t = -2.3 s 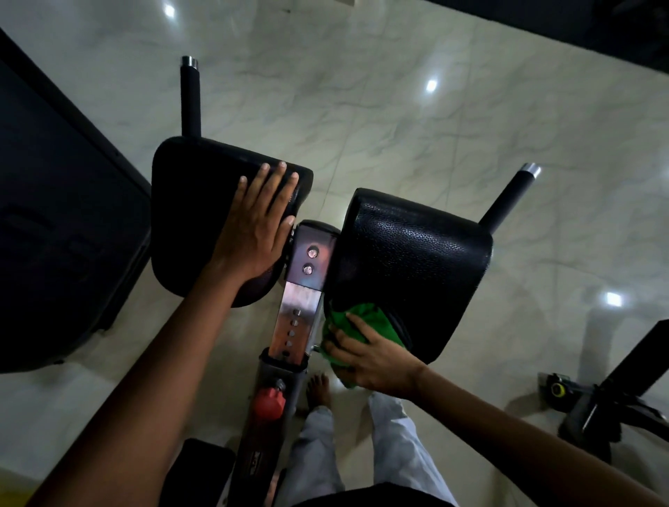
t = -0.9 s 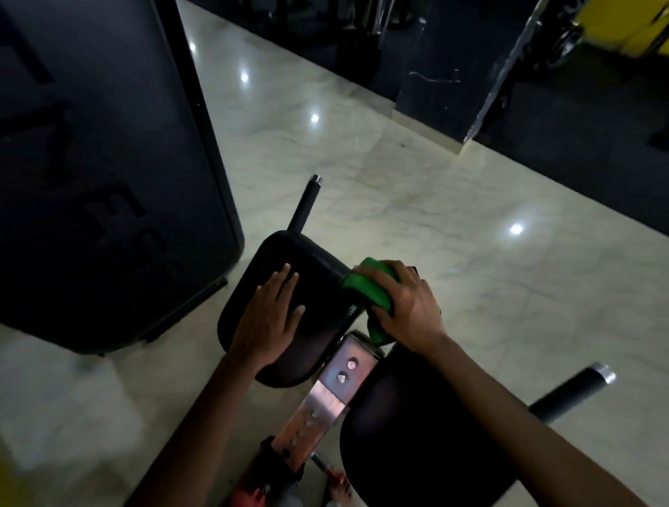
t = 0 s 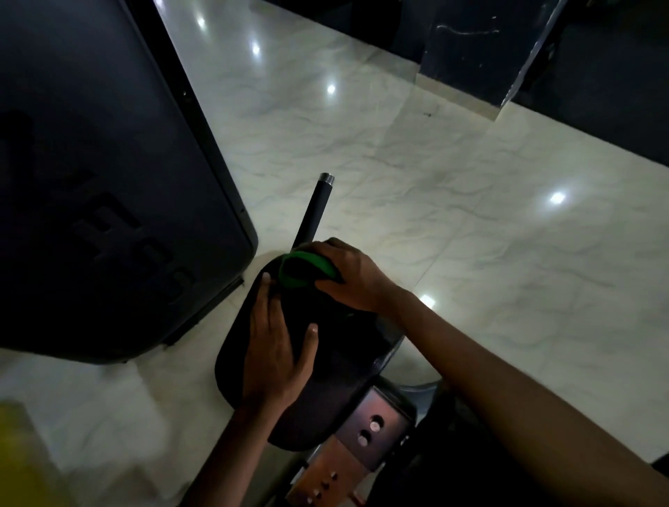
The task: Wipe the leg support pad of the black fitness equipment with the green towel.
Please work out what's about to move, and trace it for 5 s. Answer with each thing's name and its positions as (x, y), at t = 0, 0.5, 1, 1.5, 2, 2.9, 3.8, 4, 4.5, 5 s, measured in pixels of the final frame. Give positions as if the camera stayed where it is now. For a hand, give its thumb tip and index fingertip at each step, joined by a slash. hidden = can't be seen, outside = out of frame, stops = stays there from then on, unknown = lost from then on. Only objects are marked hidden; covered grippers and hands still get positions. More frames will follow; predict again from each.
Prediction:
green towel: (308, 270) (382, 326) (322, 261) (403, 316) (392, 328) (322, 252) (276, 252) (298, 249) (339, 305) (344, 377)
left hand: (313, 317)/(276, 282) (318, 300)/(289, 277) (326, 299)/(290, 277) (323, 297)/(289, 281) (322, 295)/(288, 281) (321, 297)/(288, 280) (324, 295)/(284, 272) (318, 309)/(289, 280) (285, 324)/(288, 288) (278, 310)/(289, 280)
right hand: (317, 282)/(300, 246) (386, 325)/(360, 289) (325, 263)/(314, 236) (406, 316)/(385, 291) (396, 333)/(415, 302) (315, 242)/(323, 231) (262, 248)/(252, 244) (282, 242)/(277, 228) (331, 307)/(340, 275) (318, 400)/(318, 348)

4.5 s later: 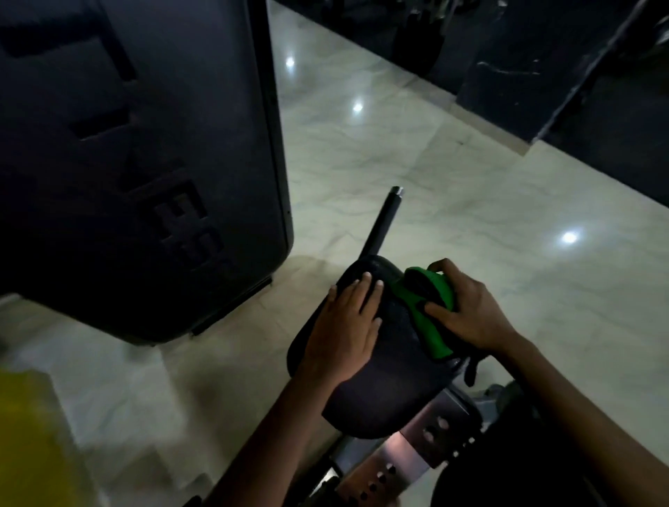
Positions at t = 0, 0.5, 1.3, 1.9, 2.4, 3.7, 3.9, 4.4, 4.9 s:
green towel: (429, 305) (435, 370) (387, 432) (380, 406) (350, 299) (365, 345) (322, 326) (292, 349) (321, 303)
left hand: (375, 317)/(374, 285) (367, 304)/(375, 279) (353, 308)/(372, 278) (325, 358)/(332, 320) (341, 386)/(322, 350) (345, 389)/(309, 377) (350, 395)/(316, 389) (349, 376)/(325, 386) (349, 377)/(326, 388)
right hand: (422, 307)/(429, 279) (407, 389)/(411, 341) (366, 440)/(350, 411) (372, 418)/(344, 390) (346, 318)/(321, 287) (371, 368)/(329, 362) (318, 348)/(280, 340) (295, 364)/(263, 362) (315, 322)/(283, 326)

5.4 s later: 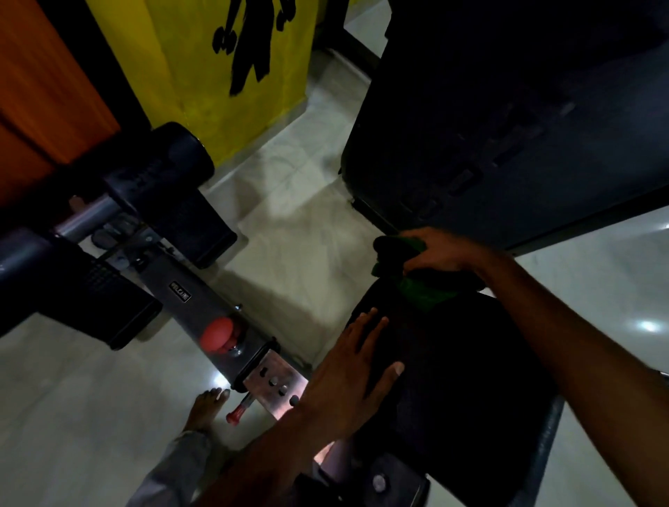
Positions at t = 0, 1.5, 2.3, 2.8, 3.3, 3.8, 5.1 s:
green towel: (418, 272) (356, 346) (436, 459) (477, 406) (320, 304) outside (7, 230)
left hand: (402, 364)/(387, 312) (446, 321)/(501, 317) (442, 337)/(501, 331) (408, 327)/(442, 299) (162, 254)/(202, 197) outside outside
right hand: (404, 269)/(396, 247) (319, 335)/(325, 331) (416, 450)/(388, 410) (468, 393)/(511, 338) (298, 294)/(340, 223) outside outside/(49, 206)

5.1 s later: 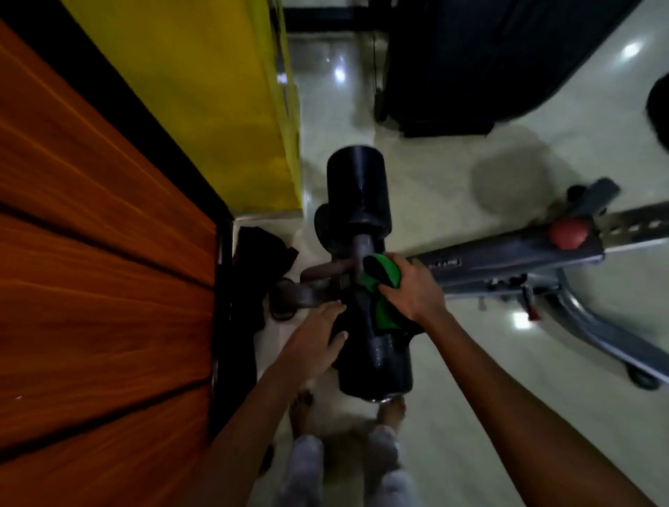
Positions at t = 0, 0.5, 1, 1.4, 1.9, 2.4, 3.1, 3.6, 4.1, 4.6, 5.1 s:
green towel: (385, 289) (385, 330) (389, 325) (394, 286) (402, 298) (380, 330) (388, 283) (399, 302) (379, 380) (380, 284) (393, 300)
left hand: (346, 329)/(343, 301) (364, 332)/(356, 288) (362, 330)/(355, 290) (362, 332)/(366, 294) (375, 356)/(359, 302) (365, 367)/(356, 298) (382, 381)/(369, 294) (357, 377)/(346, 297) (365, 366)/(346, 296) (367, 376)/(355, 287) (369, 375)/(353, 293)
right hand: (378, 288)/(385, 254) (367, 354)/(383, 313) (376, 325)/(396, 292) (394, 284)/(410, 263) (401, 295)/(417, 268) (371, 340)/(390, 302) (390, 283)/(407, 258) (398, 298)/(413, 267) (366, 395)/(363, 353) (378, 278)/(393, 253) (386, 293)/(400, 264)

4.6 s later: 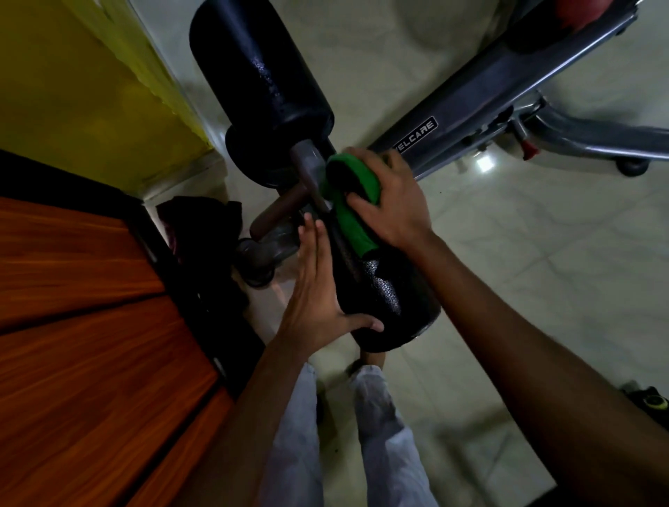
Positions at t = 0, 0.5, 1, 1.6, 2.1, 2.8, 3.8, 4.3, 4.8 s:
green towel: (353, 199) (381, 213) (414, 319) (372, 194) (358, 234) (343, 207) (401, 304) (364, 171) (374, 252)
left hand: (391, 325)/(322, 219) (394, 325)/(323, 228) (396, 312)/(325, 228) (379, 328)/(310, 237) (400, 331)/(327, 235) (397, 331)/(321, 232) (380, 313)/(319, 229) (378, 325)/(310, 229) (400, 322)/(326, 225)
right hand: (348, 192)/(351, 146) (369, 208)/(368, 158) (399, 338)/(399, 284) (368, 184)/(379, 140) (349, 254)/(346, 203) (329, 211)/(333, 158) (384, 327)/(387, 269) (362, 163)/(375, 112) (368, 263)/(372, 207)

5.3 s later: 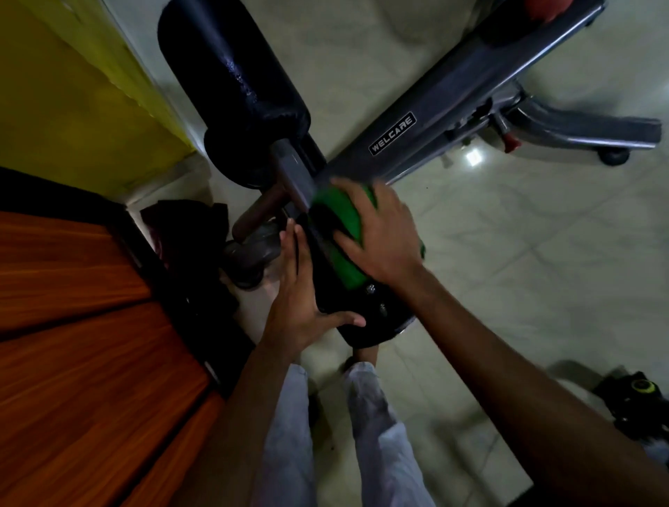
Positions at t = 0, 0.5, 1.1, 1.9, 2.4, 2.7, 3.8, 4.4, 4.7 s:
green towel: (345, 228) (374, 187) (390, 317) (346, 214) (380, 291) (323, 188) (205, 11) (245, 78) (267, 61)
left hand: (373, 322)/(302, 228) (358, 321)/(282, 229) (363, 314)/(294, 225) (339, 268)/(306, 233) (322, 277)/(293, 240) (320, 278)/(289, 237) (202, 75)/(178, 37) (182, 17)/(172, 2) (204, 43)/(182, 15)
right hand: (330, 223)/(336, 173) (369, 175)/(378, 127) (377, 342)/(378, 283) (338, 214)/(340, 165) (371, 295)/(375, 238) (313, 186)/(318, 134) outside (239, 85)/(251, 41) (260, 57)/(275, 17)

